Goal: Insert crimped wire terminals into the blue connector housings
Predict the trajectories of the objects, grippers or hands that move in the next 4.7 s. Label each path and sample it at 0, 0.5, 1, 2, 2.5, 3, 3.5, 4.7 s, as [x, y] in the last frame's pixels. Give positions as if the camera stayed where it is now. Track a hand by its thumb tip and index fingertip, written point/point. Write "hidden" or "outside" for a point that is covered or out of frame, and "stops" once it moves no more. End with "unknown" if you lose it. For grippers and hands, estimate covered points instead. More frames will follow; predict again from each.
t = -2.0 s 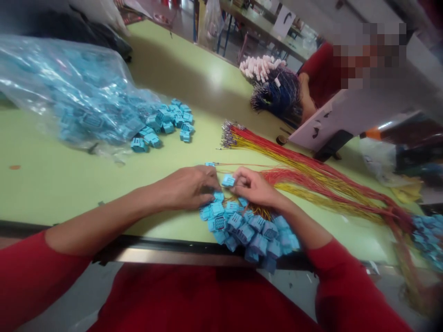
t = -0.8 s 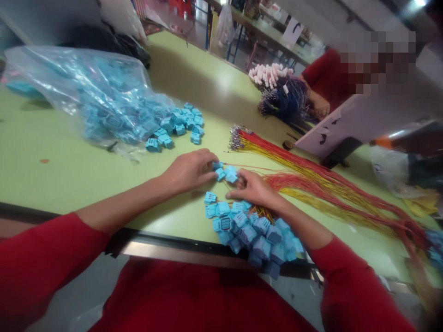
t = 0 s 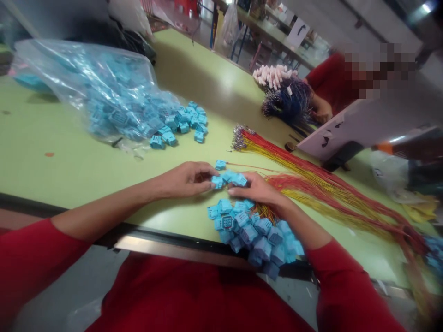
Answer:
left hand: [214, 185]/[219, 181] [220, 213]/[235, 200] unknown
right hand: [227, 192]/[233, 190] [231, 183]/[237, 184] [234, 183]/[236, 183] [231, 185]/[233, 182] [241, 186]/[243, 184] [243, 190]/[246, 187] [247, 183]/[249, 178] [242, 189]/[241, 184]

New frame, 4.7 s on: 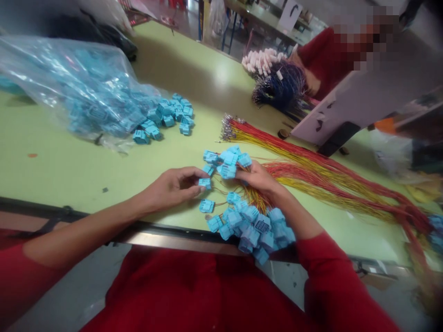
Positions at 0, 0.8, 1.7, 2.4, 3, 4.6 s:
left hand: [206, 187]/[210, 182] [211, 178]/[211, 164] [221, 192]/[225, 185] [208, 199]/[214, 190] [243, 219]/[251, 209] [236, 209]/[236, 193]
right hand: [229, 177]/[229, 173] [225, 192]/[224, 179] [228, 179]/[233, 175] [228, 189]/[227, 180] [227, 171]/[228, 168] [230, 166]/[234, 162]

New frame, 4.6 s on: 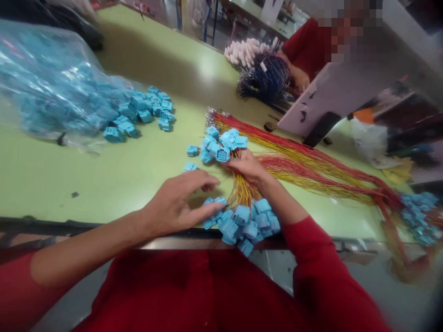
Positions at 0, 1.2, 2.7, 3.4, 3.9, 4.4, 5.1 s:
left hand: [220, 203]/[220, 187] [207, 180]/[206, 175] [204, 193]/[210, 178] [210, 194]/[213, 186] [209, 195]/[199, 180] [210, 198]/[210, 193] [205, 217]/[211, 205]
right hand: [214, 161]/[219, 156] [221, 185]/[216, 169] [212, 181]/[206, 173] [218, 178]/[212, 166] [221, 167]/[221, 161] stops

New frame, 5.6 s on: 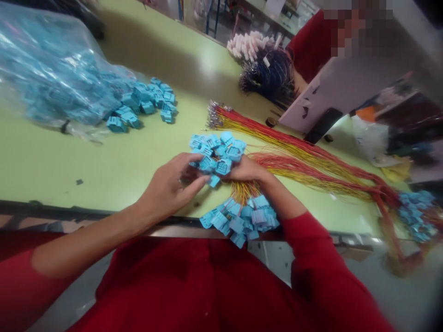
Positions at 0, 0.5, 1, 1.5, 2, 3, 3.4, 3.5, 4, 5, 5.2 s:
bundle of red and yellow wires with blue connectors: [239, 188] [242, 191] [239, 185] [239, 185] [239, 187] [240, 188] [237, 185] [236, 185] [235, 183] stops
left hand: [206, 179]/[205, 164] [208, 182]/[215, 173] [209, 210]/[220, 203] [200, 185]/[203, 182] [200, 188]/[196, 163] [206, 181]/[209, 169] [218, 213]/[228, 204] [210, 199]/[218, 188] [220, 206]/[223, 192] [209, 207]/[216, 200] [205, 196]/[211, 189]
right hand: [216, 175]/[217, 170] [224, 183]/[221, 174] [212, 156]/[224, 156] [215, 171]/[219, 159] [212, 171]/[213, 160] [217, 179]/[217, 169] [216, 166]/[213, 150] [219, 169]/[213, 153] [214, 168]/[209, 156] [215, 165]/[214, 154] [214, 165]/[213, 154]

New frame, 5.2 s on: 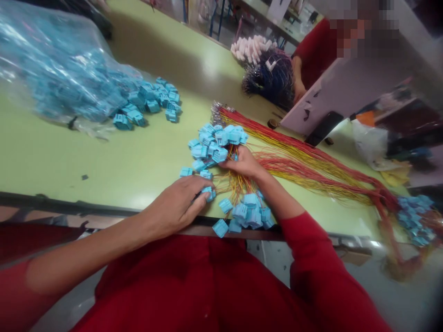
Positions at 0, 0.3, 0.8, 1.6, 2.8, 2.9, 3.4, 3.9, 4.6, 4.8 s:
left hand: [208, 194]/[213, 188] [202, 188]/[213, 179] [219, 205]/[227, 201] [219, 204]/[225, 195] [215, 202]/[222, 192] [229, 204]/[233, 193] [223, 199]/[217, 196] [223, 216]/[232, 219] [219, 215]/[218, 211] [225, 209]/[238, 207]

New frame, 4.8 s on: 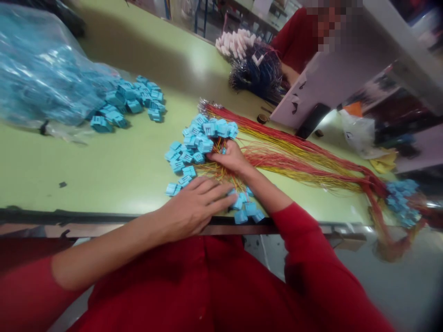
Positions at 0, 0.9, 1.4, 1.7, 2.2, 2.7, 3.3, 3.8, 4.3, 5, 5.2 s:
bundle of red and yellow wires with blue connectors: [217, 172] [216, 171] [215, 171] [215, 172] [214, 168] [215, 168] [214, 167] [212, 159] [217, 172] [221, 190] [222, 187]
left hand: [216, 206]/[229, 203] [227, 213]/[219, 200] [223, 219]/[234, 211] [242, 223]/[252, 212] [216, 209]/[221, 210] [215, 206]/[235, 202] [221, 215]/[220, 213] [217, 204]/[216, 189] [222, 161]/[223, 164] [216, 156]/[217, 164] [219, 159]/[220, 167]
right hand: [205, 154]/[205, 145] [204, 154]/[204, 144] [204, 155]/[204, 147] [203, 155]/[203, 146] [203, 153]/[205, 148] [204, 154]/[205, 147] [202, 154]/[206, 147] [229, 199]/[217, 192] [235, 181]/[235, 173] [239, 158]/[235, 156] [244, 151]/[239, 149]

